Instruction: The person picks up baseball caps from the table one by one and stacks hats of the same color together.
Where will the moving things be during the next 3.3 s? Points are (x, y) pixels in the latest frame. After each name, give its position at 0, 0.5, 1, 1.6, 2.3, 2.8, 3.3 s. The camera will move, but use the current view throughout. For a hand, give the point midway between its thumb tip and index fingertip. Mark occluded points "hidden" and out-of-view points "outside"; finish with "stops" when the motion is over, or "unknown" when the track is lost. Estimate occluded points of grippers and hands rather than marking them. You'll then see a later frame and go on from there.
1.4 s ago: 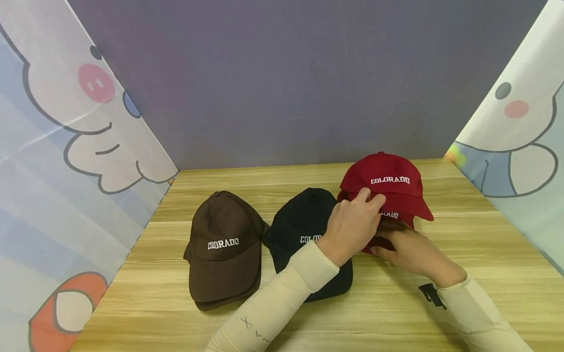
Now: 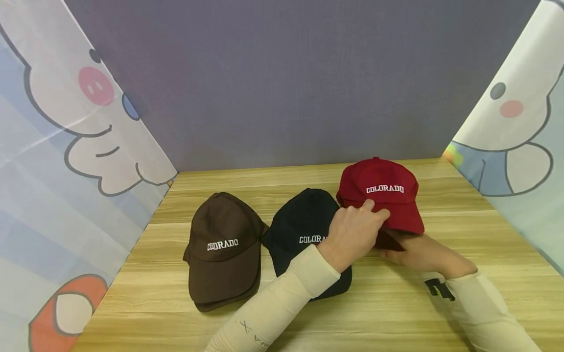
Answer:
red Colorado baseball cap: (382, 193) (381, 195) (381, 197) (379, 201) stops
left hand: (383, 222) (382, 224) (383, 228) (385, 234) (387, 242) (380, 249) (380, 251)
right hand: (381, 243) (402, 236) (428, 214) (414, 208) (405, 223) (400, 230) (384, 237)

